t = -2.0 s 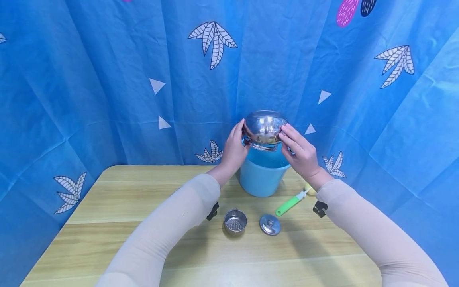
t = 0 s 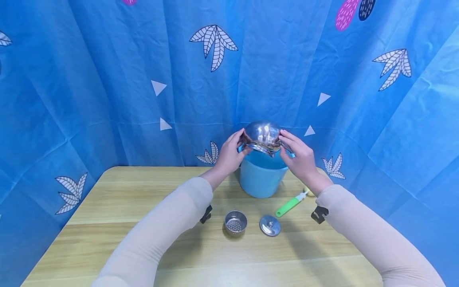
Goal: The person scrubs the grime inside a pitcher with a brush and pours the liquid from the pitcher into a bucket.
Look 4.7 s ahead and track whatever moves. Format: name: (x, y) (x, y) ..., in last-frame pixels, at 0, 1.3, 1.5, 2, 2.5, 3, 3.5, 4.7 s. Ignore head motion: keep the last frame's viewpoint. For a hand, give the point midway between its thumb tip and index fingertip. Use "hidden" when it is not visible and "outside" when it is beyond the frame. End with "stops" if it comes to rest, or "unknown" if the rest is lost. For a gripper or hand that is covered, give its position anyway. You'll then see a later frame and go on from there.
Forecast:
stainless steel teapot pitcher: (262, 138) (255, 141) (254, 142) (250, 146) (244, 149) (236, 154) (228, 160) (210, 178)
left hand: (245, 138) (240, 139) (238, 140) (233, 144) (227, 147) (218, 151) (210, 156) (194, 174)
right hand: (278, 141) (274, 140) (272, 141) (267, 144) (262, 148) (254, 152) (245, 158) (227, 175)

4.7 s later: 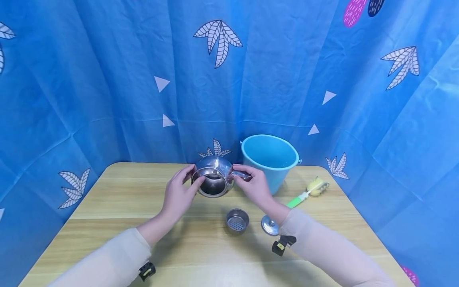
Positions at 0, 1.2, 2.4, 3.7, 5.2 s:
stainless steel teapot pitcher: (213, 176) (202, 191) (195, 200) (188, 205) (184, 206)
left hand: (196, 171) (185, 186) (179, 193) (171, 194) (167, 198)
right hand: (230, 173) (218, 186) (210, 194) (204, 200) (200, 200)

